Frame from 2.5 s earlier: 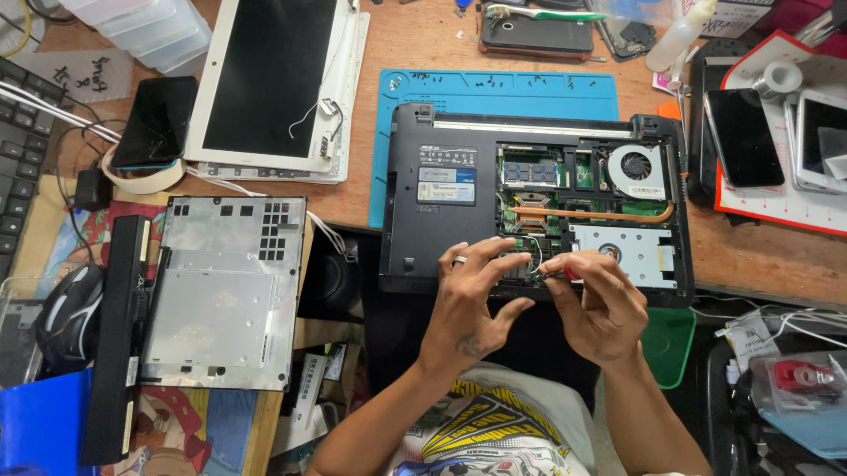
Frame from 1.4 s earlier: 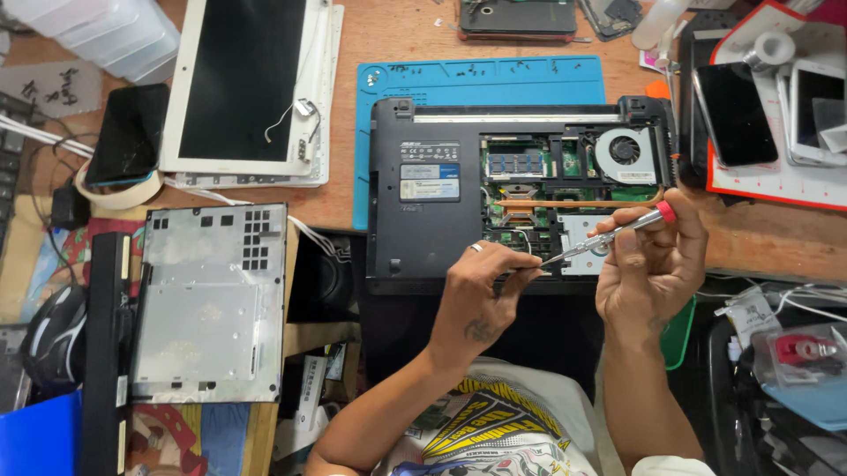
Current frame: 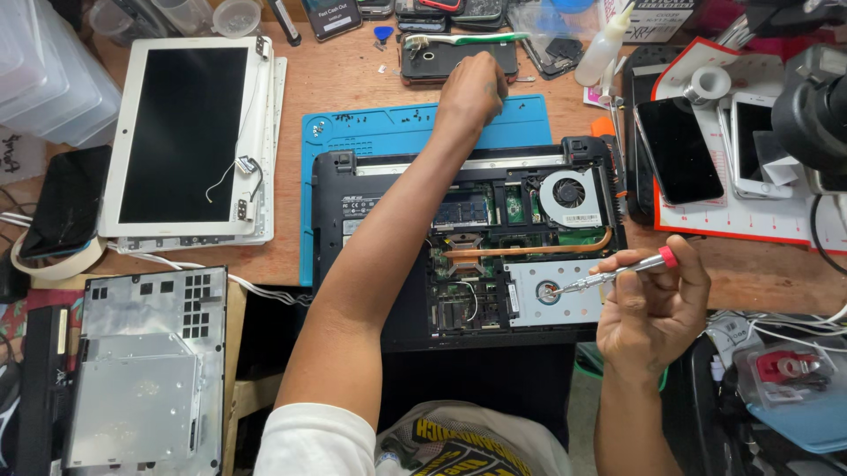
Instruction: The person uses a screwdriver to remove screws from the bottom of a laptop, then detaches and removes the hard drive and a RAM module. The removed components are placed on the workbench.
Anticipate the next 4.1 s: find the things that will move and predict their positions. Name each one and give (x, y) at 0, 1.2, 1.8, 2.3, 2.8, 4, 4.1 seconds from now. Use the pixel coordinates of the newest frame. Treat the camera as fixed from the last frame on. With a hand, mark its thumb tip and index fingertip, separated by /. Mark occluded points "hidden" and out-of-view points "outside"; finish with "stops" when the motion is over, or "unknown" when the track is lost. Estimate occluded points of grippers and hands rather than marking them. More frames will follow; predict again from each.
silver screwdriver with red cap: (617, 274) (596, 285) (634, 291) (559, 296) (581, 315) (529, 265) (527, 265)
left hand: (487, 103)/(500, 96) (494, 94)/(500, 89) (489, 164)/(500, 151) (471, 336)/(485, 309) (449, 329)/(462, 304) (448, 320)/(457, 305) (447, 320)/(456, 305)
right hand: (627, 275)/(669, 248) (613, 283)/(654, 258) (647, 289)/(707, 263) (571, 296)/(610, 267) (588, 311)/(631, 284) (527, 262)/(551, 242) (523, 262)/(549, 241)

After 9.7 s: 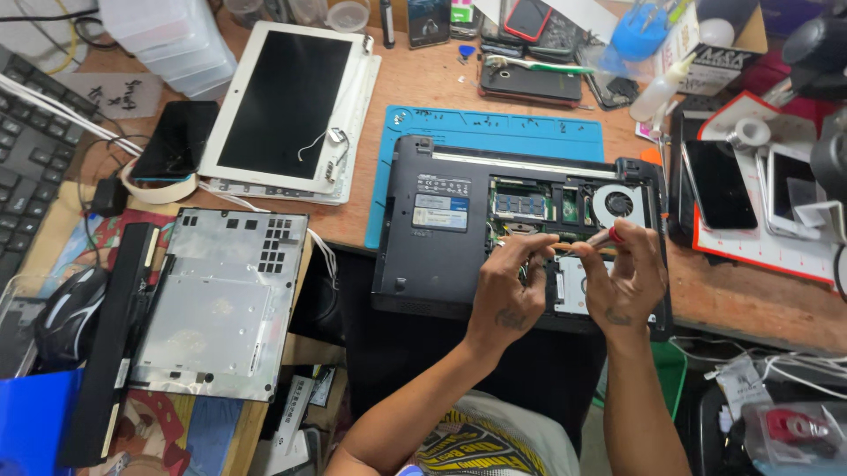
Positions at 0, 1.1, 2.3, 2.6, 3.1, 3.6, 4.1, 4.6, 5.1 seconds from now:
silver screwdriver with red cap: (590, 242) (598, 236) (596, 239) (597, 238) (598, 239) (601, 240) (601, 237) (622, 242) (661, 244)
left hand: (539, 261)/(555, 238) (552, 266)/(567, 239) (564, 261)/(564, 253) (564, 260)/(565, 250) (565, 259)/(565, 250) (564, 261)/(564, 251) (564, 260)/(561, 255) (567, 251)/(559, 249) (577, 120)/(583, 115)
right hand: (579, 249)/(616, 220) (592, 247)/(623, 219) (586, 249)/(620, 219) (591, 250)/(625, 219) (584, 248)/(623, 219) (591, 246)/(629, 216) (597, 246)/(633, 217) (631, 246)/(681, 226) (669, 246)/(732, 233)

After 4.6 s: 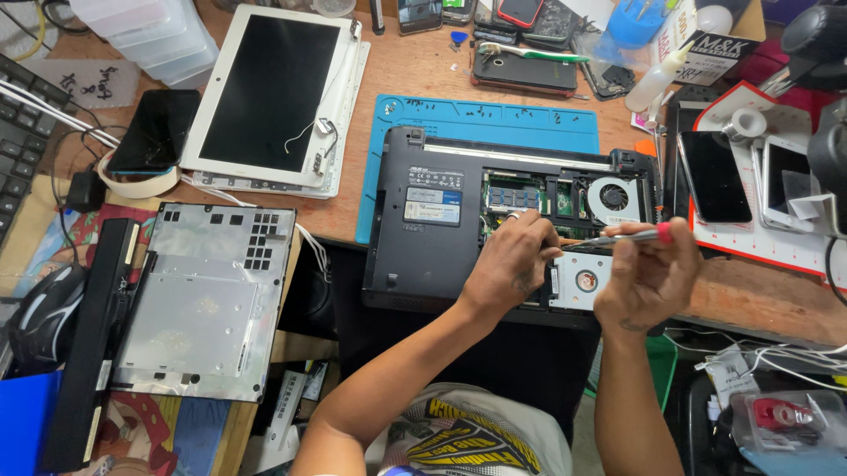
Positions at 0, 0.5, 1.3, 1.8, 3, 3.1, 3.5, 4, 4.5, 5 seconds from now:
silver screwdriver with red cap: (617, 239) (655, 242) (662, 241) (676, 246) (716, 304) (713, 303) (710, 303) (707, 311) (707, 316) (709, 317)
left hand: (562, 249)/(553, 246) (571, 115)/(577, 110) (575, 100)/(598, 90) (599, 68)/(624, 48) (582, 300)/(592, 274) (591, 310)/(602, 278) (599, 332)/(638, 279) (593, 322)/(634, 282) stops
right hand: (625, 243)/(676, 223) (664, 244)/(727, 231) (662, 246)/(717, 227) (683, 249)/(757, 243) (719, 309)/(773, 298) (715, 309)/(771, 296) (695, 305)/(751, 297) (696, 309)/(736, 313) (692, 316)/(746, 307) (699, 317)/(746, 314)

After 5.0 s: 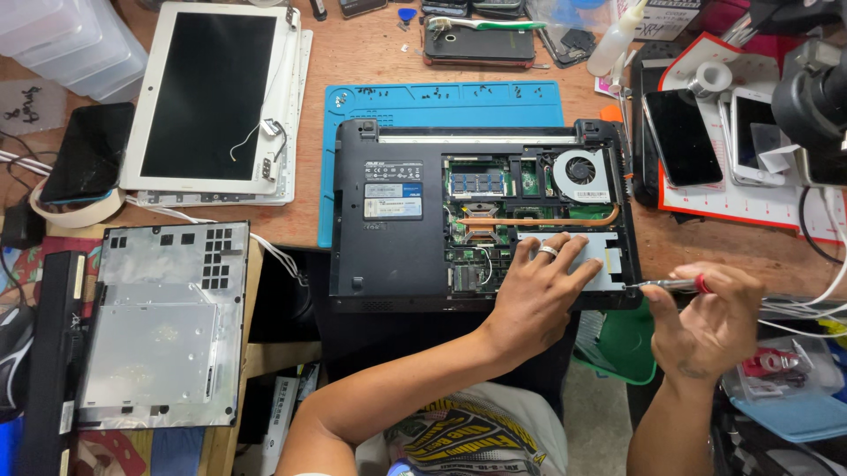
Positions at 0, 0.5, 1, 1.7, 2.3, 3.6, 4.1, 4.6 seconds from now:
right hand: (659, 284)/(703, 276) (657, 284)/(704, 274) (665, 288)/(709, 264) (668, 283)/(709, 271) (678, 288)/(721, 265) (668, 284)/(711, 269) (671, 281)/(715, 265) (668, 286)/(718, 267)

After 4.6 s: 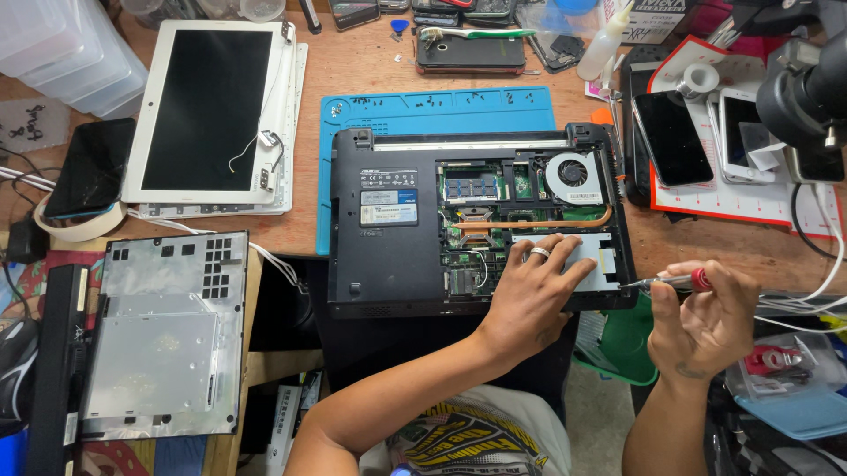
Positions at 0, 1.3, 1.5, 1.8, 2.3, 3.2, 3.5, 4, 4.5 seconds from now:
silver screwdriver with red cap: (664, 280) (692, 279) (698, 279) (701, 278) (702, 279) (707, 279) (714, 254) (650, 273) (644, 280)
left hand: (560, 319)/(591, 260) (616, 293)/(618, 268) (620, 290)/(622, 276) (605, 260)/(612, 257) (543, 80)/(541, 77) (522, 76)/(530, 71) (556, 77)/(565, 73) (560, 254)/(566, 236) (547, 294)/(557, 282)
right hand: (663, 285)/(710, 265) (701, 278)/(762, 263) (702, 278)/(770, 263) (706, 275)/(776, 262) (708, 276)/(775, 261) (719, 276)/(778, 253) (696, 250)/(710, 228) (612, 266)/(624, 248) (602, 271)/(619, 257)

